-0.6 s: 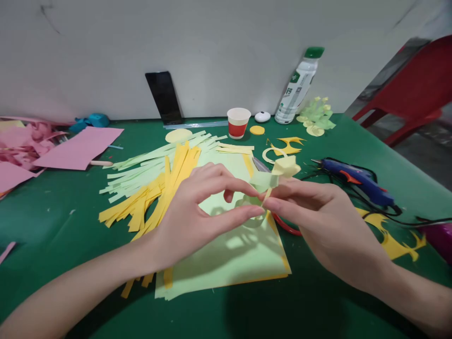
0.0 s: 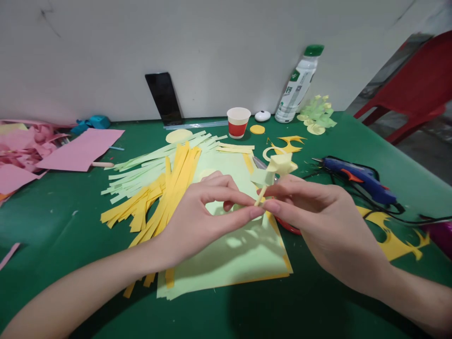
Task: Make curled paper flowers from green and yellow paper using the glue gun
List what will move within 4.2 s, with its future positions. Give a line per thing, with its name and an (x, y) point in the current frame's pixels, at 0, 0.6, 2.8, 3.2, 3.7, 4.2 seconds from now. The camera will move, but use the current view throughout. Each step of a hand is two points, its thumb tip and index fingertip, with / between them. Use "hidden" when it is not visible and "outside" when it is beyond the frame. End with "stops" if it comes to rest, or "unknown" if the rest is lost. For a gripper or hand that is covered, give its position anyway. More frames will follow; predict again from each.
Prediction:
star-topped stick with green paper spiral: (264, 190) (268, 191) (257, 180) stops
right hand: (256, 201)/(256, 203) (284, 187)/(281, 183) unknown

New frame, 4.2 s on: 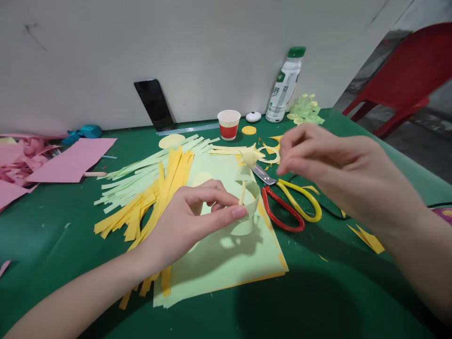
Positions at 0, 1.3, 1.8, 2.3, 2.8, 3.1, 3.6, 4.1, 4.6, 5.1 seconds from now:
right hand: (284, 164)/(286, 180) (285, 214)/(283, 241) (275, 178)/(288, 186) (324, 137)/(355, 185) (255, 194)/(253, 196) (285, 170)/(291, 177) (279, 166)/(275, 171) (296, 172)/(307, 181) (312, 157)/(313, 170) (251, 193)/(251, 200)

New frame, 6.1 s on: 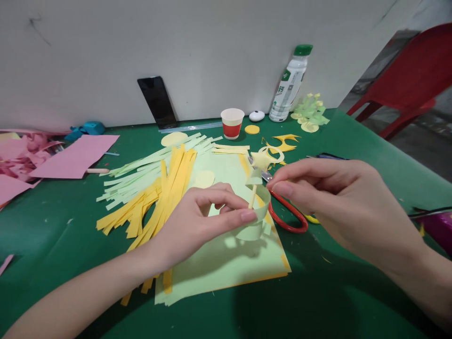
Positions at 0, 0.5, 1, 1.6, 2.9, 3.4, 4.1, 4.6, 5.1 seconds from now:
star-topped stick with green paper spiral: (255, 187) (255, 187) (257, 190) (256, 189) (251, 183) (245, 174) (247, 178) stops
left hand: (256, 214)/(254, 225) (257, 212)/(255, 224) (260, 216)/(257, 228) (258, 215)/(256, 225) (252, 207)/(249, 223) (248, 200)/(245, 218) (252, 204)/(246, 224) (251, 205)/(248, 223) (248, 205)/(248, 222)
right hand: (268, 186)/(267, 195) (328, 152)/(335, 169) (262, 187)/(260, 190) (330, 139)/(351, 154) (381, 112)/(376, 137) unknown

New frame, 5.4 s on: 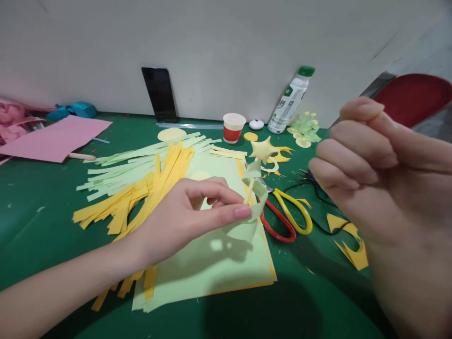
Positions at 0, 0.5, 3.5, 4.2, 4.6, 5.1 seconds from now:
right hand: (351, 123)/(372, 124) (269, 193)/(270, 196) unknown

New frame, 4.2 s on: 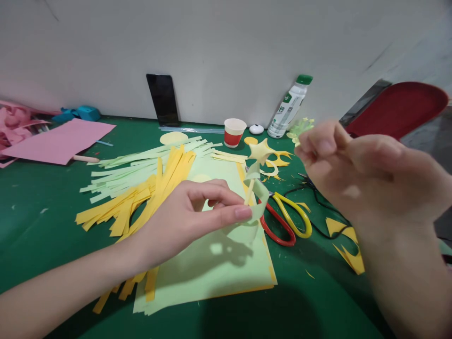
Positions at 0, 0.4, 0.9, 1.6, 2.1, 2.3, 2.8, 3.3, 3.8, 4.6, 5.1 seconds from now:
star-topped stick with green paper spiral: (251, 184) (252, 183) (253, 185) (240, 179) (243, 181) (244, 181) (242, 179) (241, 178) stops
left hand: (251, 210)/(251, 228) (250, 209)/(249, 227) (253, 211)/(250, 229) (243, 196)/(235, 209) (245, 199)/(238, 212) (246, 200)/(239, 214) (243, 198)/(237, 212) (241, 197)/(236, 209) stops
right hand: (373, 141)/(372, 184) (319, 141)/(320, 167) (304, 170)/(306, 183) (287, 158)/(286, 170) (354, 157)/(346, 177) (333, 142)/(323, 162) (316, 148)/(310, 162) (291, 151)/(287, 154) (272, 183)/(292, 166) (271, 177)/(271, 158) (271, 184)/(270, 172)

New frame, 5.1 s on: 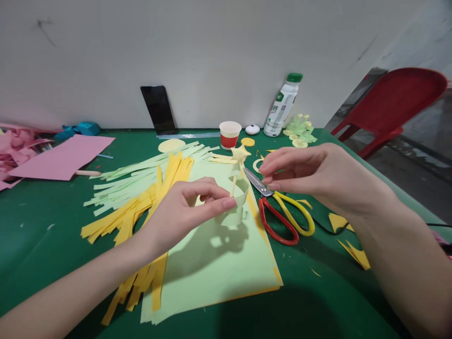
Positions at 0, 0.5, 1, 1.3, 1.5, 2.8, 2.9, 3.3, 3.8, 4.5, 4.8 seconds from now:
star-topped stick with green paper spiral: (234, 180) (234, 178) (234, 178) (233, 178) (233, 178) (233, 178) (234, 178) (234, 180) (244, 192) (247, 199) (250, 200)
left hand: (235, 201)/(230, 215) (234, 199)/(229, 213) (234, 199)/(230, 215) (234, 200)/(230, 214) (233, 199)/(230, 213) (233, 198)/(231, 212) (233, 198)/(231, 212) (235, 201)/(232, 215) (244, 211)/(237, 223) (247, 216)/(242, 226) (249, 218)/(246, 226)
right hand: (265, 186)/(262, 175) (270, 173)/(273, 171) (277, 145)/(281, 148) (274, 158)/(281, 154) (271, 167)/(285, 157) (287, 151)/(286, 150) (287, 153)/(287, 150) (279, 146)/(278, 152) (259, 184)/(254, 179) (246, 196)/(261, 194) (246, 196)/(260, 193)

